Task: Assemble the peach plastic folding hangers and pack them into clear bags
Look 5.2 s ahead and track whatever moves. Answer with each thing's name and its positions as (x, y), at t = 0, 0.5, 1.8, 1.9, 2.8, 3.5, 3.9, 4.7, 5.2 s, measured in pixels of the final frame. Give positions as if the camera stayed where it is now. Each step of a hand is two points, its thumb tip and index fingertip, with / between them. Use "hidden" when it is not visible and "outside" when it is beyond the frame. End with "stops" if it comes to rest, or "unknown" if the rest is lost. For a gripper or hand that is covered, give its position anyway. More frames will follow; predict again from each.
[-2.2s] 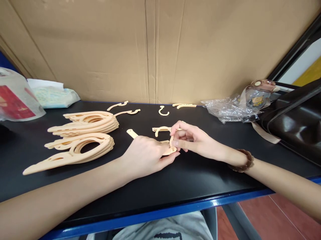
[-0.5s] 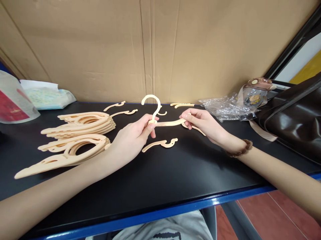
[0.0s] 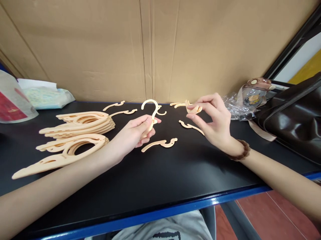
peach folding hanger body with hook: (152, 123) (158, 127) (160, 138) (160, 138) (159, 141) (159, 140) (161, 133) (177, 117) (173, 127)
curved peach hanger arm: (194, 109) (176, 131) (174, 137) (174, 137) (174, 141) (175, 139) (177, 134) hidden hidden
left hand: (156, 118)/(160, 125) (162, 126)/(163, 136) (167, 136)/(161, 155) (167, 137)/(162, 156) (165, 144)/(165, 155) (166, 140)/(163, 152) (167, 134)/(170, 141) (159, 128)/(158, 128) (163, 131)/(162, 132)
right hand: (189, 115)/(189, 115) (171, 136)/(173, 136) (170, 142)/(168, 134) (170, 143)/(169, 134) (169, 149)/(170, 142) (169, 143)/(173, 141) (170, 137)/(173, 131) (182, 120)/(185, 109) (174, 128)/(174, 118)

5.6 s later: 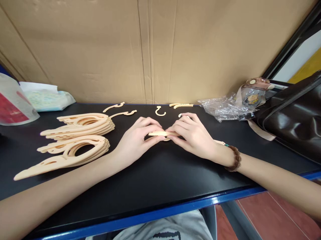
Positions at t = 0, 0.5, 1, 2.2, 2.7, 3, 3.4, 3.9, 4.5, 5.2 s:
peach folding hanger body with hook: (166, 134) (192, 126) (194, 128) (184, 132) (184, 129) (180, 133) (177, 135) (175, 134) (172, 133) (169, 135)
notched peach hanger end piece: (165, 139) (164, 139) (157, 143) (157, 139) (159, 143) (160, 144) (158, 145) hidden hidden hidden
left hand: (164, 136)/(164, 134) (155, 138)/(165, 141) (165, 146)/(162, 144) (166, 145)/(153, 145) (164, 145)/(155, 149) (164, 146)/(154, 152) (165, 146)/(161, 144) (160, 143)/(159, 141) (149, 132)/(156, 135) (162, 138)/(160, 129)
right hand: (170, 135)/(170, 134) (178, 129)/(180, 127) (173, 131)/(179, 130) (169, 145)/(174, 142) (168, 147)/(173, 145) (168, 148)/(173, 146) (168, 147)/(171, 144) (171, 143)/(173, 141) (175, 139)/(182, 130) (173, 143)/(184, 130)

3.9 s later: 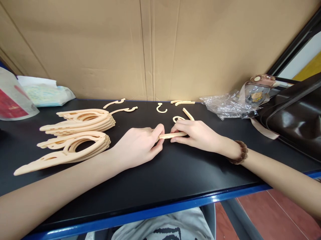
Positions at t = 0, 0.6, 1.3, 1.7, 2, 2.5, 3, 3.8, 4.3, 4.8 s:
peach folding hanger body with hook: (177, 131) (174, 130) (171, 132) (170, 134) (174, 135) (164, 149) (156, 143) (147, 127) (143, 128) (142, 127)
notched peach hanger end piece: (181, 119) (181, 119) (181, 119) (181, 119) (181, 119) (186, 120) (184, 121) (180, 134) (180, 134) (178, 136)
left hand: (161, 140)/(160, 138) (150, 129)/(157, 132) (163, 135)/(162, 125) (157, 133)/(163, 134) (148, 133)/(160, 137) (168, 141)/(170, 135) (172, 160)/(160, 150) (160, 148)/(160, 147) (169, 145)/(159, 145) (170, 141)/(159, 143)
right hand: (172, 140)/(174, 138) (177, 136)/(183, 127) (174, 140)/(186, 128) (176, 136)/(182, 122) (179, 134)/(184, 120) (187, 124)/(187, 121) (189, 120)/(185, 118) (180, 137)/(180, 137) (178, 140)/(179, 140) (178, 137)/(176, 137)

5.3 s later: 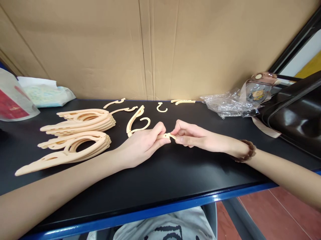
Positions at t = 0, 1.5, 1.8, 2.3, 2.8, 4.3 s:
peach folding hanger body with hook: (139, 125) (141, 130) (160, 135) (169, 133) (175, 135) (169, 140)
notched peach hanger end piece: (175, 137) (182, 144) (191, 130) (182, 122) hidden hidden
left hand: (169, 138)/(158, 141) (174, 147)/(163, 149) (167, 142)/(166, 138) (161, 136)/(168, 129) (166, 141)/(164, 125) (173, 154)/(170, 121)
right hand: (176, 140)/(176, 140) (173, 157)/(177, 151) (188, 135)/(187, 137) (183, 129)/(177, 123) (191, 120)/(183, 121) (176, 154)/(167, 125)

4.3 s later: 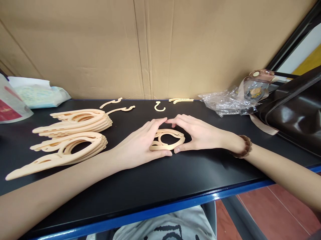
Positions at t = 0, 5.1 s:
notched peach hanger end piece: (122, 109) (132, 116)
left hand: (171, 154)/(168, 120) (145, 112)/(136, 117)
right hand: (175, 154)/(164, 124) (179, 130)/(176, 126)

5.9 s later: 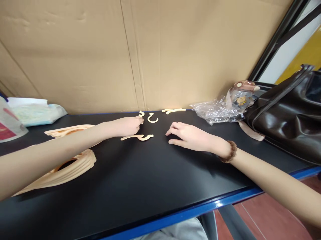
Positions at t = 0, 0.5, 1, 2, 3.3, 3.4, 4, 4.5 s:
notched peach hanger end piece: (137, 137) (137, 137) (137, 137) (158, 157) (150, 146) (150, 146) (144, 153) (131, 153)
notched peach hanger end piece: (139, 117) (150, 137) (150, 137) (150, 137) (162, 144) (163, 145) (165, 145) (153, 127)
small peach hanger hook: (152, 119) (156, 120) (155, 130) (159, 143) hidden hidden hidden hidden
pair of curved peach hanger arms: (174, 111) (174, 111) (174, 111) (170, 129) (162, 138) (164, 137) (157, 137) (158, 140)
left hand: (138, 126)/(143, 123) (150, 125)/(155, 122) (140, 142)/(157, 136) (149, 151)/(154, 151) (148, 142)/(154, 144) (149, 142)/(155, 143) (148, 141)/(155, 142) (146, 133)/(146, 133)
right hand: (170, 142)/(168, 137) (170, 142)/(168, 137) (172, 133)/(170, 129) (162, 124)/(168, 126) (159, 140)/(156, 144) (159, 141)/(154, 141) (161, 150)/(158, 157) (160, 147)/(147, 142)

